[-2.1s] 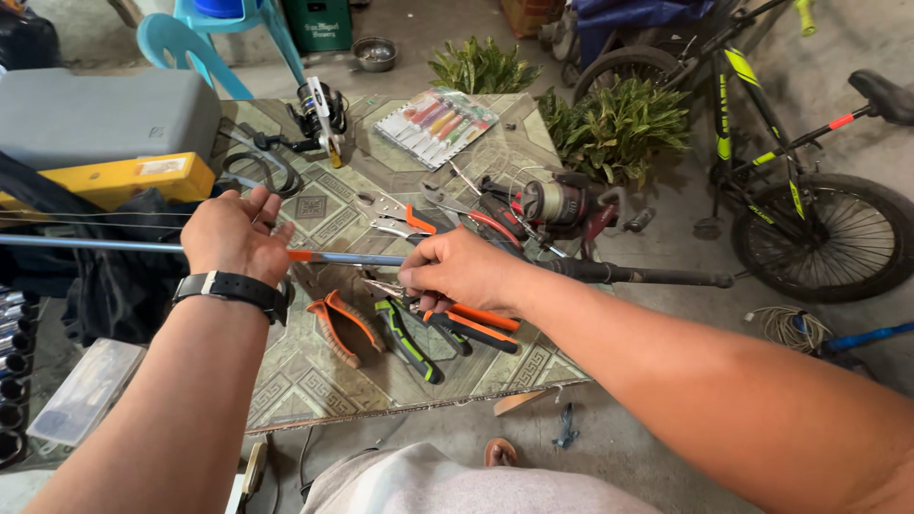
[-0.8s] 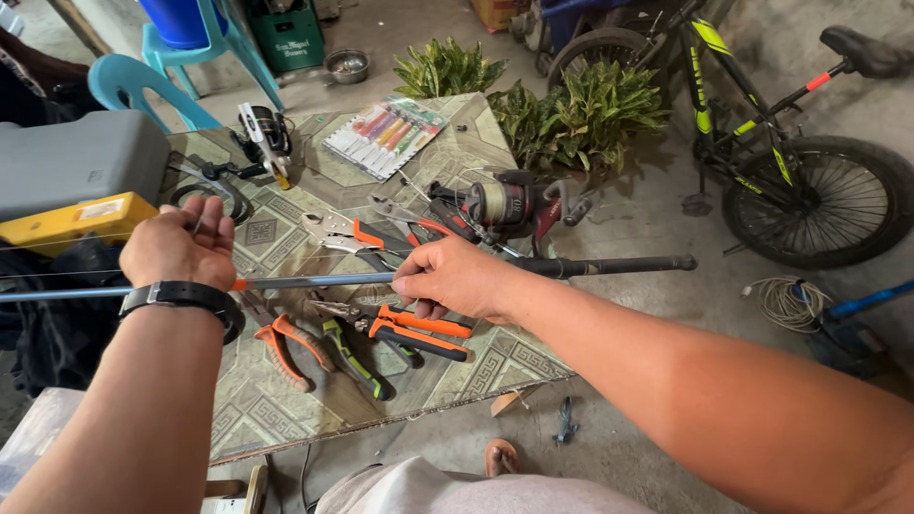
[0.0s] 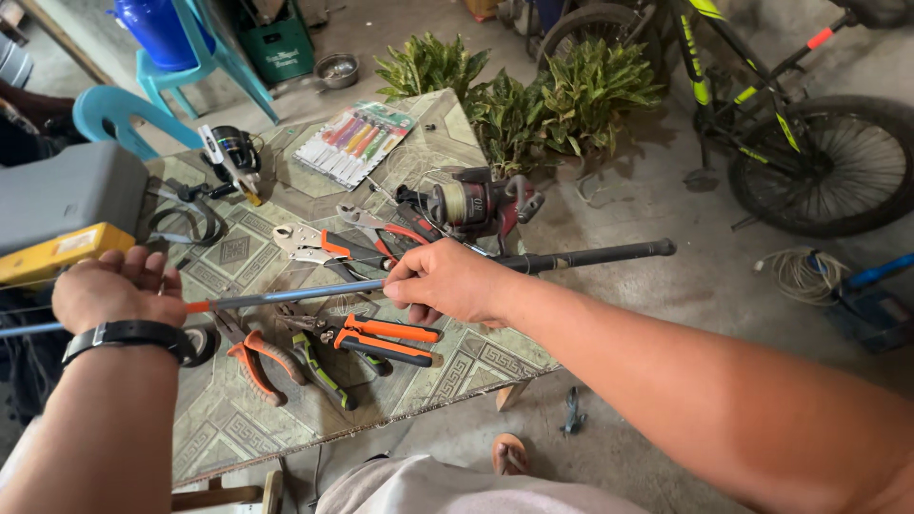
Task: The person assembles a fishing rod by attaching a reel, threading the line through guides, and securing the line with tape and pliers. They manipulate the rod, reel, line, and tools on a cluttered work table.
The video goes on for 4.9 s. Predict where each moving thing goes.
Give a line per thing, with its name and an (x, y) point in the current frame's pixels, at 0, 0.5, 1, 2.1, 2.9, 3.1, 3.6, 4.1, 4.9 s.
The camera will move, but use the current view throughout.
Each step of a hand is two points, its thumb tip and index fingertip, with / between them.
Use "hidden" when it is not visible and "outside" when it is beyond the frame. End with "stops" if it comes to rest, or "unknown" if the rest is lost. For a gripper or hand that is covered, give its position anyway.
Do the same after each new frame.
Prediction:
thin pale fishing line: (250, 286) (316, 268) (310, 280) (423, 206) (434, 170) (426, 173) (428, 165) (430, 101) (439, 91)
left hand: (93, 272)/(115, 256) (141, 259)/(169, 256) (177, 303)/(212, 308) (359, 154)/(357, 156) (374, 66)/(377, 82) (362, 58)/(365, 72) (371, 39)/(378, 63) (404, 19)/(413, 42) (410, 3)/(421, 26)
right hand: (390, 292)/(391, 296) (458, 270)/(462, 252) (481, 278)/(489, 255) (485, 284)/(495, 263) (467, 262)/(471, 246) (459, 260)/(465, 242) (431, 202)/(434, 195) (423, 170)/(428, 156) (429, 164)/(434, 155)

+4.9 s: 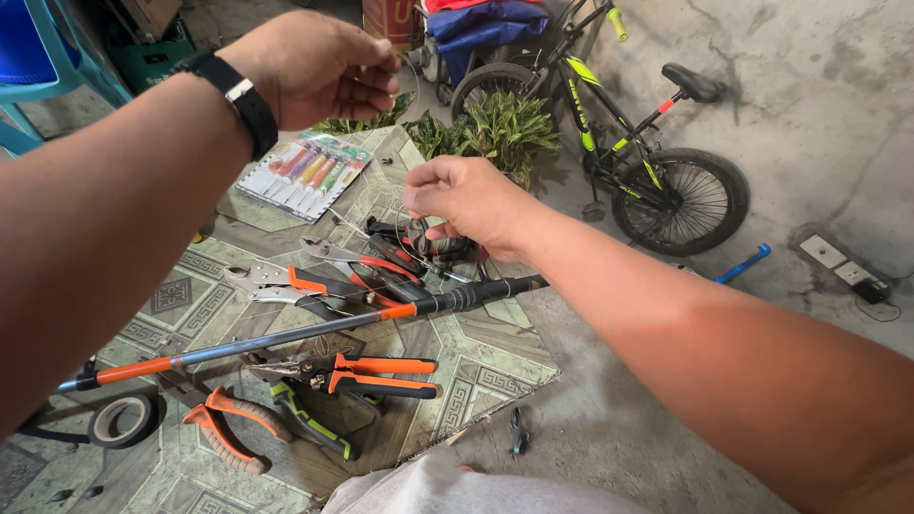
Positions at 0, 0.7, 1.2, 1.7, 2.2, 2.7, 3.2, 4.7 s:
thin pale fishing line: (411, 128) (423, 86) (406, 95) (425, 143) (459, 119) (476, 134) (437, 119) (467, 130)
left hand: (382, 45)/(391, 67) outside/(416, 2) outside (391, 78)/(395, 87) (448, 63)/(444, 80) (473, 126)/(462, 135) (379, 73)/(362, 64) (445, 115)/(428, 123)
right hand: (406, 197)/(403, 188) (402, 155)/(404, 124) (440, 158)/(426, 154) (463, 189)/(448, 197) (478, 163)/(471, 173) (491, 145)/(485, 158) (490, 159)/(484, 167) (494, 148)/(485, 137)

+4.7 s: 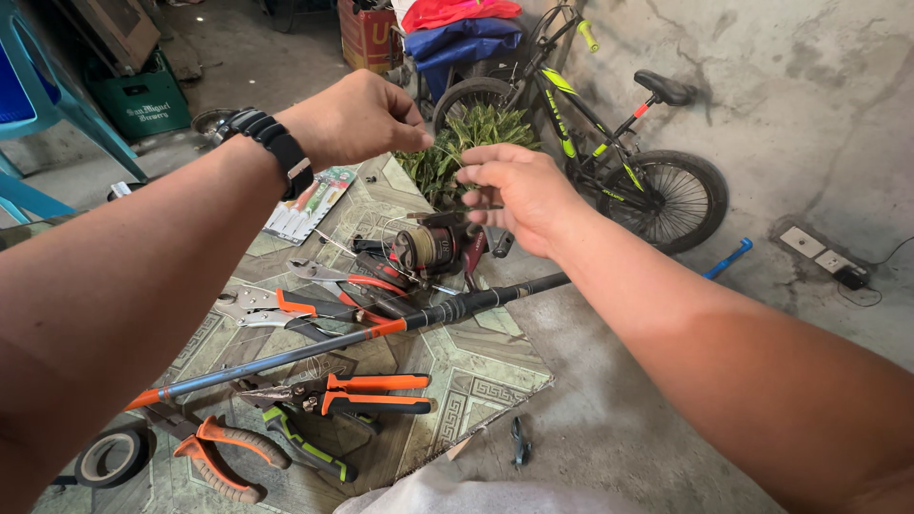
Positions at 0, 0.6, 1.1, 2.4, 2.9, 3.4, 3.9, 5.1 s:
thin pale fishing line: (448, 154) (449, 159) (447, 160) (430, 136) (385, 153) (381, 180) (442, 194) (429, 187)
left hand: (426, 141)/(410, 149) (433, 151)/(416, 157) (419, 144)/(403, 151) (364, 145)/(353, 151) (317, 103)/(312, 105) (286, 120)/(286, 99) (439, 193)/(430, 198) (423, 177)/(412, 181)
right hand: (475, 170)/(466, 159) (462, 167)/(459, 169) (471, 177)/(472, 181) (550, 111)/(552, 122) (480, 170)/(482, 172) (440, 190)/(438, 193) (442, 195)/(440, 195) (437, 195)/(432, 195)

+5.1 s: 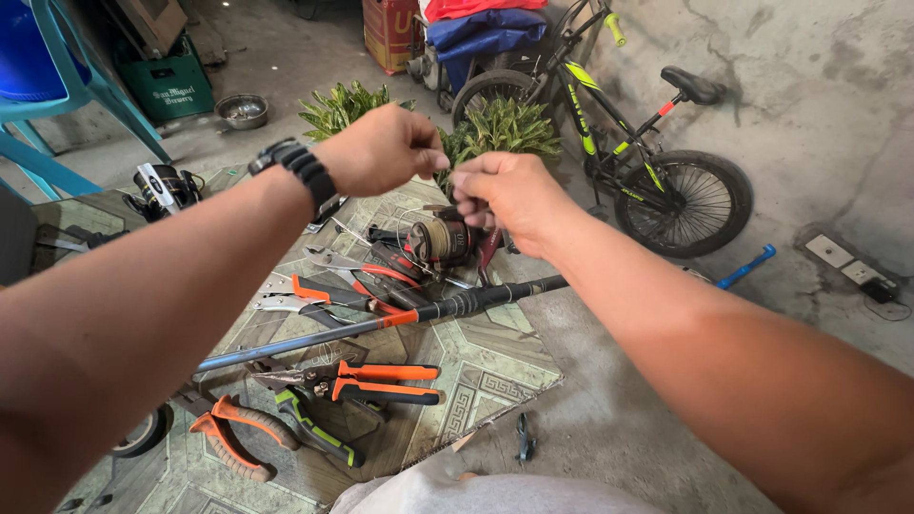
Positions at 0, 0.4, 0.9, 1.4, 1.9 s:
thin pale fishing line: (448, 171) (434, 236) (424, 208) (423, 225) (437, 224)
left hand: (443, 161)/(431, 165) (378, 196)/(377, 193) (406, 211)/(397, 215) (414, 216)/(410, 213) (429, 226)/(436, 226)
right hand: (456, 179)/(451, 179) (493, 270)/(488, 278) (453, 251)/(455, 210) (426, 245)/(429, 249) (436, 233)/(438, 238)

